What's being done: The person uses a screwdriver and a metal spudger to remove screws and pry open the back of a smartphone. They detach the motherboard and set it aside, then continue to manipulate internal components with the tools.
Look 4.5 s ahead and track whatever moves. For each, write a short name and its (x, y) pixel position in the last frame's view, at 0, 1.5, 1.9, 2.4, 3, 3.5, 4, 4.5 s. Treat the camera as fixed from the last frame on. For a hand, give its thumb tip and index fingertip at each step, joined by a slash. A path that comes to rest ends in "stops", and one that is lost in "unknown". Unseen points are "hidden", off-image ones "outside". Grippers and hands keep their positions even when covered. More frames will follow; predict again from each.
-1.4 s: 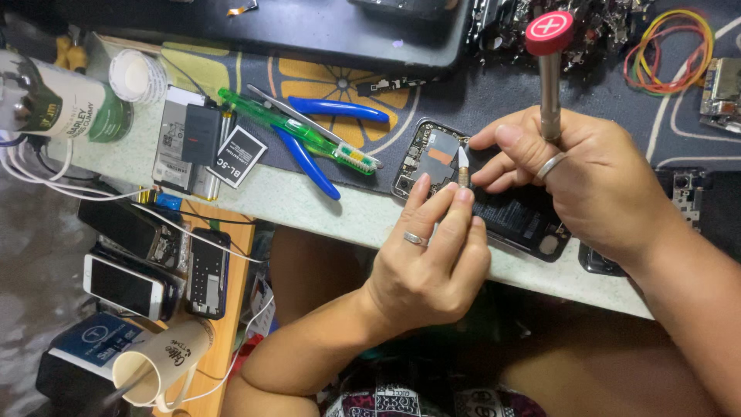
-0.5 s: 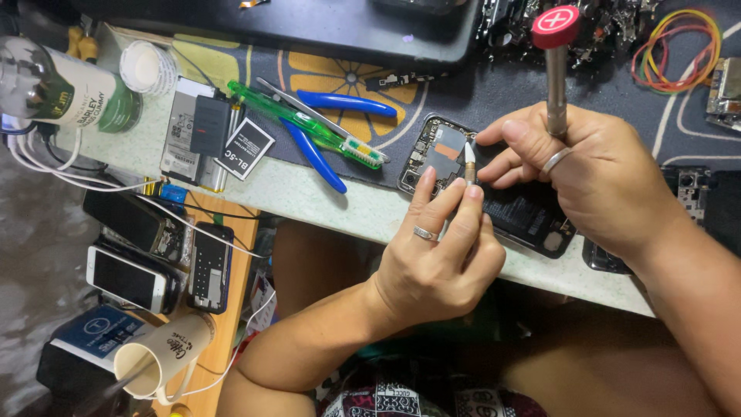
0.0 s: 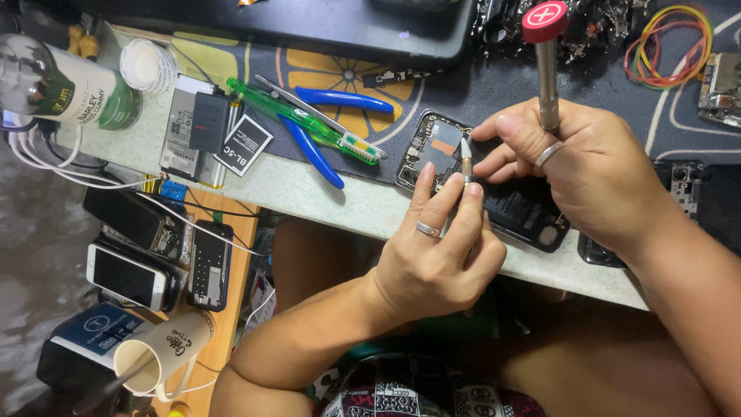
silver screwdriver with red cap: (549, 91) (568, 79) (600, 69) (574, 87) (559, 92) (562, 89) (499, 139) (483, 158)
metal spudger with blade tip: (468, 220) (429, 237) (429, 233) (442, 227) (451, 230) (428, 241) (437, 235) (435, 230)
left hand: (487, 235)/(473, 226) (441, 240)/(446, 223) (444, 239)/(447, 218) (456, 245)/(459, 223) (451, 251)/(464, 231) (442, 239)/(445, 228) (451, 242)/(452, 231) (442, 238)/(451, 226)
right hand: (510, 122)/(484, 135) (518, 110)/(492, 128) (551, 101)/(542, 144) (535, 119)/(510, 140) (531, 119)/(508, 135) (528, 116)/(514, 140) (486, 154)/(479, 144) (503, 164)/(466, 137)

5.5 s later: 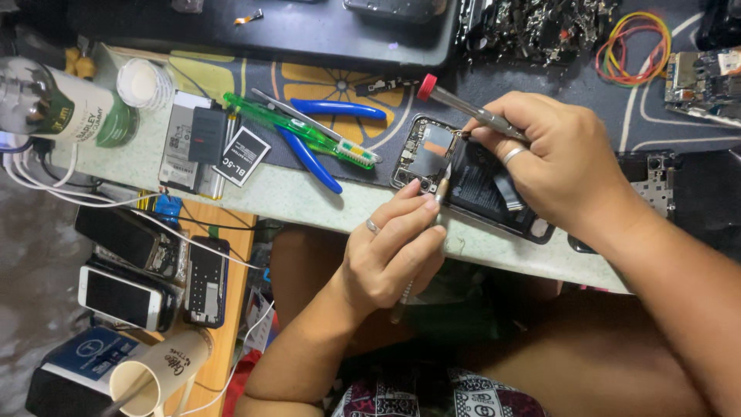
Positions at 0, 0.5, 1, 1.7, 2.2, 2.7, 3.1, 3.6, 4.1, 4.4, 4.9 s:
opened black smartphone: (479, 181) (474, 177) (477, 178) (473, 182) (472, 182) (473, 182) (473, 180) (475, 180) (471, 180) (469, 180) (464, 181)
silver screwdriver with red cap: (489, 119) (488, 108) (495, 103) (504, 96) (489, 118) (489, 114) (490, 115) (491, 113) (484, 116) (479, 117) (463, 115)
metal spudger with blade tip: (425, 239) (423, 238) (433, 236) (413, 253) (432, 244) (423, 248) (434, 244) (432, 244) (416, 251) stops
left hand: (438, 233)/(438, 226) (438, 235)/(437, 226) (447, 235)/(446, 223) (427, 250)/(426, 244) (447, 251)/(443, 239) (438, 249)/(433, 236) (451, 245)/(445, 244) (455, 239)/(442, 249) (430, 254)/(431, 248) (437, 266)/(430, 252) (428, 253)/(427, 249)
right hand: (482, 133)/(478, 124) (482, 128)/(484, 118) (489, 122)/(492, 116) (495, 122)/(485, 124) (482, 144)/(461, 137) (482, 140)/(458, 125) (482, 141)/(458, 126) (481, 137)/(460, 127) (481, 142)/(457, 125) (477, 143)/(456, 128) (469, 133)/(460, 113)

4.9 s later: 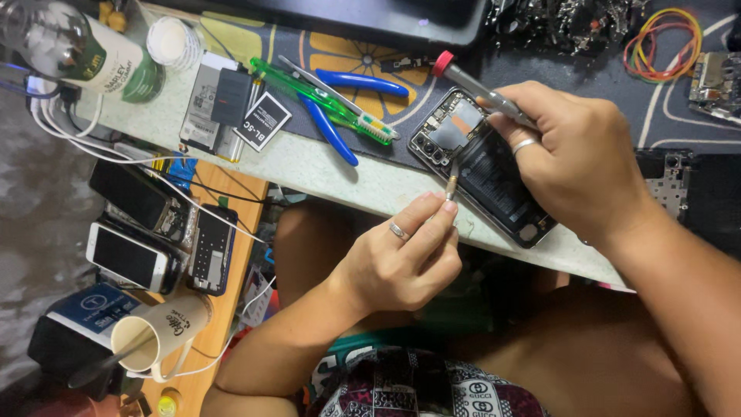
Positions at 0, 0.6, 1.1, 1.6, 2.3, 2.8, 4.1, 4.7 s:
opened black smartphone: (491, 169) (494, 171) (497, 171) (495, 172) (495, 170) (489, 173) (499, 189) (498, 190)
silver screwdriver with red cap: (497, 102) (483, 128) (484, 132) (481, 138) (474, 136) (471, 138) (508, 142) (521, 138)
metal spudger with blade tip: (437, 237) (432, 235) (400, 236) (409, 234) (407, 229) (389, 225) (404, 235) (409, 238)
left hand: (448, 239)/(447, 235) (449, 248)/(447, 239) (413, 238)/(418, 228) (417, 241)/(418, 235) (416, 232)/(412, 239) (402, 224)/(402, 218) (411, 244)/(415, 234) (426, 251)/(421, 244)
right hand: (501, 121)/(493, 100) (472, 151)/(475, 104) (477, 146)/(476, 102) (456, 171)/(472, 104) (445, 169)/(477, 95) (443, 167)/(475, 95) (488, 160)/(491, 120) (497, 159)/(483, 130)

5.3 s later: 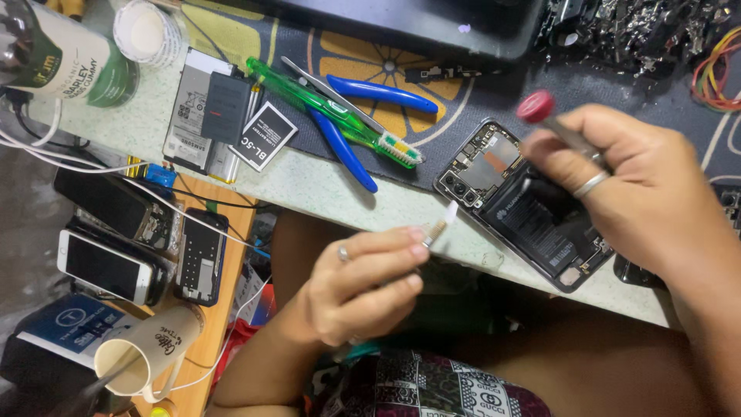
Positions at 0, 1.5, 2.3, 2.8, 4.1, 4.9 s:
opened black smartphone: (527, 205) (534, 190) (537, 192) (536, 193) (527, 194) (536, 194)
silver screwdriver with red cap: (575, 141) (531, 176) (528, 173) (527, 169) (512, 186) (517, 186)
metal spudger with blade tip: (405, 270) (406, 251) (427, 249) (420, 251) (417, 255) (421, 260)
left hand: (414, 278)/(413, 274) (424, 249)/(425, 233) (440, 251)/(434, 242) (438, 230)/(432, 228) (424, 269)/(427, 257) (438, 258)/(430, 260)
right hand: (542, 157)/(538, 156) (487, 240)/(512, 178) (487, 238)/(513, 177) (481, 230)/(507, 173) (471, 204)/(496, 181) (476, 207)/(501, 183)

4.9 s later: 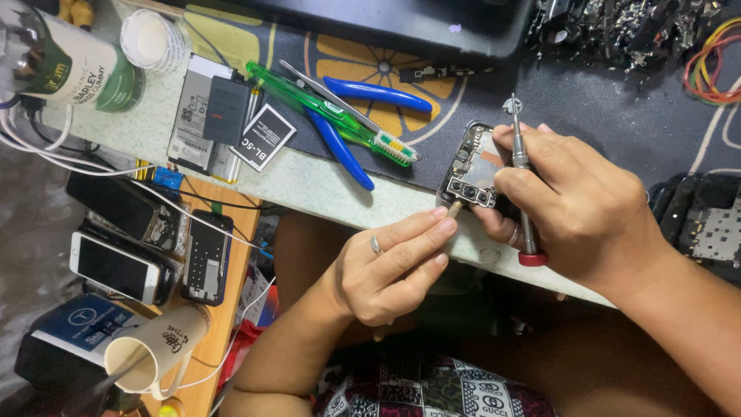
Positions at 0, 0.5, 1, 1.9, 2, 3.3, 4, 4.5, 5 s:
opened black smartphone: (542, 188) (538, 189) (541, 194) (537, 196) (536, 196) (529, 195) (527, 200) stops
silver screwdriver with red cap: (522, 180) (570, 152) (603, 143) (594, 145) (597, 146) (578, 170) (616, 155) (609, 159) (608, 155)
metal spudger with blade tip: (423, 255) (437, 262) (445, 268) (442, 272) (440, 272) (456, 231) (468, 225) (478, 228) (464, 258)
left hand: (440, 253)/(431, 255) (450, 262)/(450, 253) (455, 244)/(465, 220) (454, 236)/(453, 225) (452, 237)/(454, 227) (475, 210)/(491, 192) (482, 219)/(494, 193) (490, 218)/(492, 212) (478, 258)/(486, 232)
right hand: (479, 201)/(505, 176) (493, 210)/(546, 152) (563, 135)/(564, 128) (551, 124)/(556, 130) (551, 123)/(558, 129) (529, 213)/(549, 167) (597, 187)/(588, 176) (570, 180)/(587, 173) (572, 176)/(581, 162)

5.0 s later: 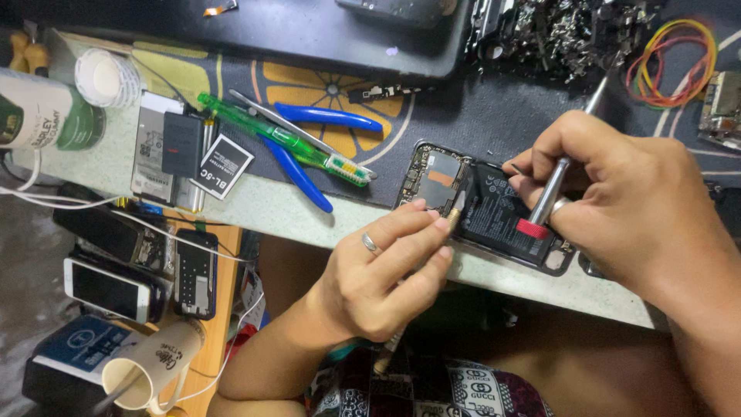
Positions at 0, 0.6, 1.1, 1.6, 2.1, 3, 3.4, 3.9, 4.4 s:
opened black smartphone: (489, 210) (481, 208) (469, 202) (468, 198) (470, 195) (472, 207) stops
silver screwdriver with red cap: (565, 161) (567, 158) (561, 154) (551, 162) (552, 160) (560, 160) (558, 164) (549, 151) (544, 147)
metal spudger with blade tip: (424, 276) (444, 276) (441, 262) (440, 247) (441, 248) (413, 241) (423, 232) (428, 236) (423, 240)
left hand: (438, 274)/(442, 249) (461, 253)/(448, 253) (457, 247)/(451, 240) (458, 235)/(448, 230) (454, 237)/(450, 232) (426, 239)/(432, 210) (434, 236)/(438, 208) (437, 233)/(444, 216) (432, 248)/(442, 216)
right hand: (532, 183)/(540, 169) (540, 182)/(547, 167) (521, 192)/(535, 171) (517, 192)/(528, 172) (518, 190)/(531, 173) (517, 200)/(523, 169) (529, 205)/(527, 176) (532, 208)/(513, 166) (514, 201)/(508, 165)

